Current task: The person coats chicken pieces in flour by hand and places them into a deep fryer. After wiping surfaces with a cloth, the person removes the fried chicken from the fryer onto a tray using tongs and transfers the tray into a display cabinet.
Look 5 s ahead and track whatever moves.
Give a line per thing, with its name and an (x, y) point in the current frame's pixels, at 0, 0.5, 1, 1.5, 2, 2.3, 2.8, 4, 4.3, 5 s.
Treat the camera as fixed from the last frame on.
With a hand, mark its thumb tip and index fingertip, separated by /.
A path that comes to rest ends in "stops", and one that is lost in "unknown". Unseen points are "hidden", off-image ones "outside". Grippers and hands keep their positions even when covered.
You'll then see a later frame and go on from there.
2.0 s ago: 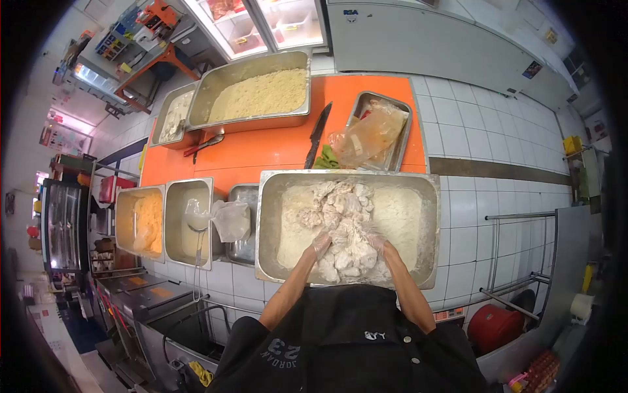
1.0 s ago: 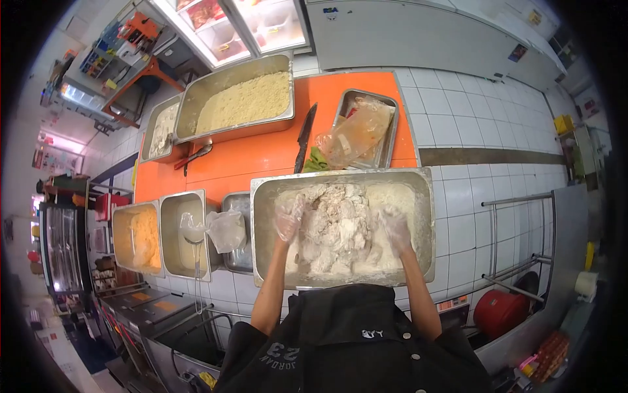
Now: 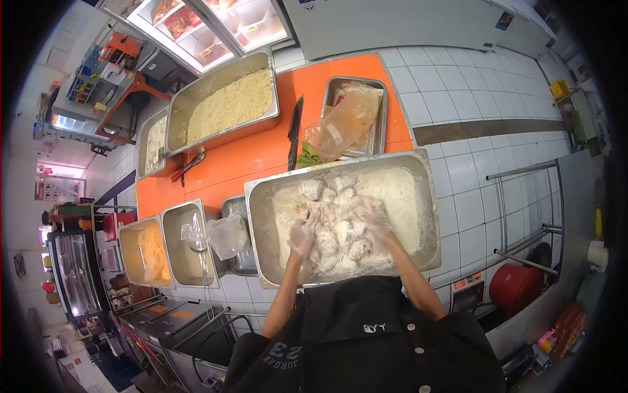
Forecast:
large steel flour pan: (342, 219) (342, 219) (342, 219) (342, 219) (342, 219) (343, 220) (346, 219) (173, 355) (186, 371) (186, 370)
heap of floured chicken pieces: (337, 224) (329, 222) (320, 235) (328, 250) stops
left hand: (311, 220)/(309, 221) (330, 232)/(327, 227) (314, 235)/(321, 225) (263, 241)/(273, 225) (355, 266)/(351, 256) (261, 240)/(255, 239) (243, 264)/(247, 259) outside outside outside
right hand: (360, 216)/(360, 205) (347, 219)/(348, 199) (340, 215)/(340, 203) (323, 253)/(322, 247) (363, 211)/(351, 207) (380, 198)/(374, 187) (303, 211)/(296, 201) (118, 325)/(121, 323) (141, 360)/(143, 356) (153, 367)/(155, 365)

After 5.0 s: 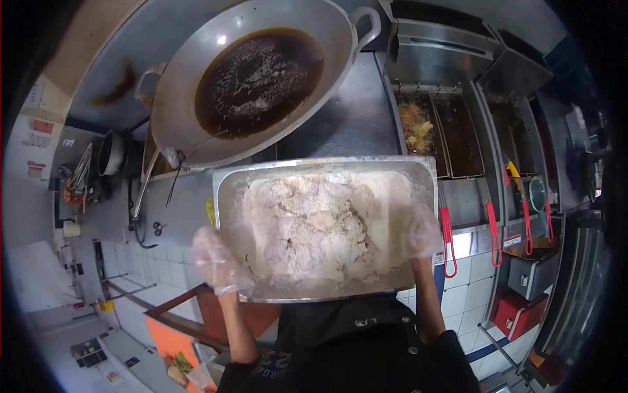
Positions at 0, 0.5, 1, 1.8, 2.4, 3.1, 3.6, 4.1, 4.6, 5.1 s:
heap of floured chicken pieces: (316, 224) (318, 225) (318, 223) (332, 223) (327, 224) (329, 224) (330, 223) (334, 216) (331, 228) (338, 223)
left hand: (214, 229)/(220, 229) (305, 185)/(284, 180) (280, 191)/(272, 187) (304, 222)/(295, 214) (294, 224)/(291, 225) (302, 239)/(307, 231) (319, 208)/(321, 203) (321, 189)/(304, 179) (316, 199)/(311, 199) (331, 207)/(321, 185)
right hand: (413, 211)/(416, 208) (337, 195)/(334, 187) (363, 193)/(362, 184) (374, 215)/(368, 214) (379, 221)/(374, 215) (377, 230)/(378, 220) (367, 237)/(358, 223) (369, 193)/(372, 185) (374, 222)/(373, 210) (355, 190)/(357, 175)

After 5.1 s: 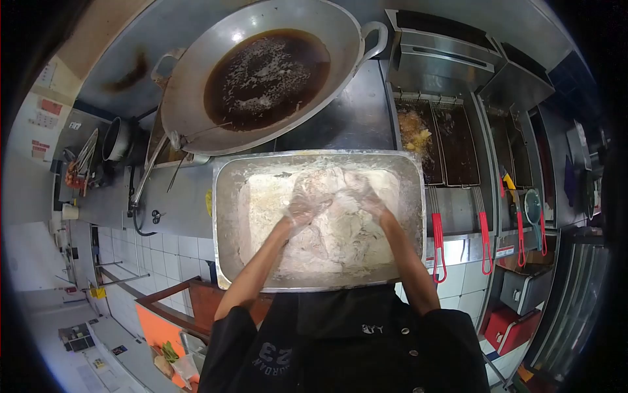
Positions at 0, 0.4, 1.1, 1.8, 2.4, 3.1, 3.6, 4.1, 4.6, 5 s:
heap of floured chicken pieces: (332, 222) (327, 224) (332, 225) (332, 225) (328, 223) (326, 224) (332, 223) (333, 222) (319, 224) (335, 226)
left hand: (324, 203)/(316, 182) (290, 203)/(289, 198) (314, 206)/(316, 204) (323, 204)/(331, 206) (299, 200)/(290, 190) (307, 208)/(293, 200) (324, 201)/(326, 201) (321, 209)/(317, 202) (279, 214)/(268, 218) (322, 230)/(326, 223)
right hand: (349, 189)/(352, 175) (372, 212)/(372, 204) (361, 212)/(360, 202) (354, 215)/(354, 200) (348, 213)/(343, 207) (353, 213)/(351, 200) (353, 225)/(351, 213) (346, 208)/(345, 200) (363, 216)/(361, 204) (352, 227)/(351, 218)

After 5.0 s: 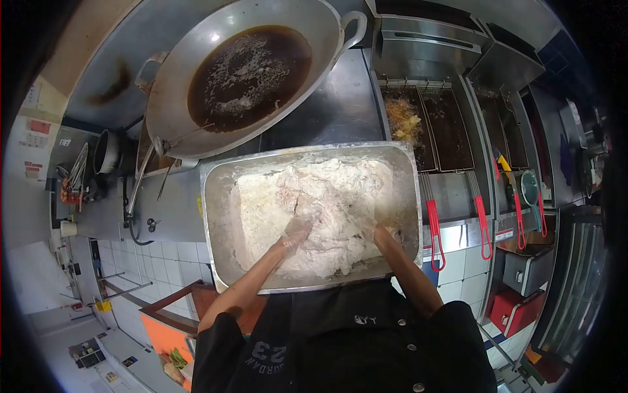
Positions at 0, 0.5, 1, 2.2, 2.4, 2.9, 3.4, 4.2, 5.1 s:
heap of floured chicken pieces: (328, 220) (331, 223) (321, 227) (319, 228) (320, 225) (321, 224) (312, 216) (334, 216) (341, 223)
left hand: (315, 226)/(319, 218) (304, 225)/(304, 215) (305, 214)/(303, 205) (304, 205)/(291, 187) (304, 201)/(294, 182) (309, 205)/(296, 185) (365, 239)/(363, 225) (272, 200)/(264, 182) (333, 212)/(324, 176)
right hand: (345, 221)/(343, 211) (370, 218)/(366, 211) (355, 198)/(344, 194) (322, 190)/(322, 180) (322, 188)/(319, 182) (331, 190)/(336, 182) (354, 190)/(357, 177) (307, 244)/(302, 226) (359, 194)/(357, 188)

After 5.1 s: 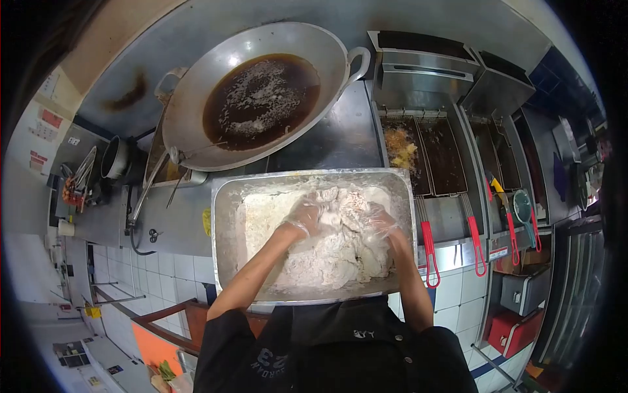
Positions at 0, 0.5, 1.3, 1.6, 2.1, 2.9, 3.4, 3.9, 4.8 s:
heap of floured chicken pieces: (339, 246) (329, 255) stops
floured chicken piece: (327, 199) (274, 228) (297, 228) (266, 226) (265, 233) hidden hidden (453, 149) (450, 137)
floured chicken piece: (354, 207) (315, 206) (334, 212) (323, 203) (292, 212) hidden hidden (470, 176) (448, 171)
left hand: (334, 230)/(326, 197) (278, 239)/(272, 226) (302, 244)/(296, 223) (269, 242)/(254, 221) (261, 243)/(253, 238) (283, 224)/(283, 217) (317, 228)/(315, 219) (444, 157)/(442, 135) (449, 153)/(451, 137)
right hand: (359, 215)/(357, 210) (322, 217)/(330, 207) (332, 225)/(343, 199) (326, 217)/(324, 203) (297, 224)/(304, 205) (333, 227)/(335, 222) (339, 230)/(339, 222) (471, 188)/(474, 177) (447, 170)/(456, 170)

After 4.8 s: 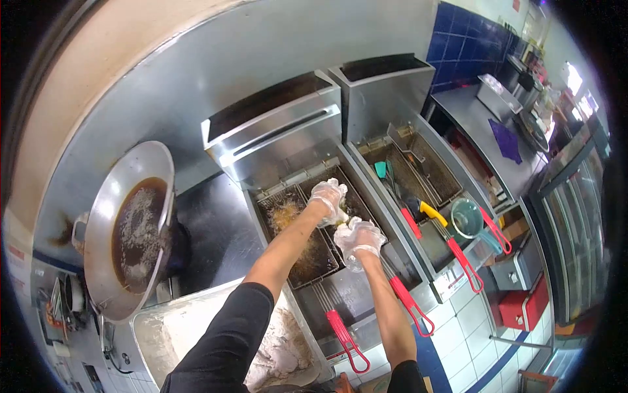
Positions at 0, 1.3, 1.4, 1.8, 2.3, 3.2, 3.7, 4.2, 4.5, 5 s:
heap of floured chicken pieces: (275, 352) (292, 334) (288, 337) (298, 334) (272, 335) (271, 338) (268, 334) (273, 329) (266, 330) (280, 330)
left hand: (342, 213)/(339, 193) (217, 366)/(218, 357) (200, 355)/(199, 348) (250, 353)/(241, 334) (204, 351)/(200, 342) (219, 359)/(222, 348) (198, 340)/(199, 334) (234, 354)/(235, 340) (207, 345)/(195, 330) (226, 331)/(223, 328)
right hand: (345, 235)/(358, 228) (234, 315)/(237, 311) (248, 318)/(256, 311) (260, 334)/(258, 324) (259, 330)/(253, 318) (257, 344)/(251, 335) (240, 334)/(235, 324) (246, 344)/(242, 333) (259, 334)/(256, 321) (262, 330)/(261, 317)

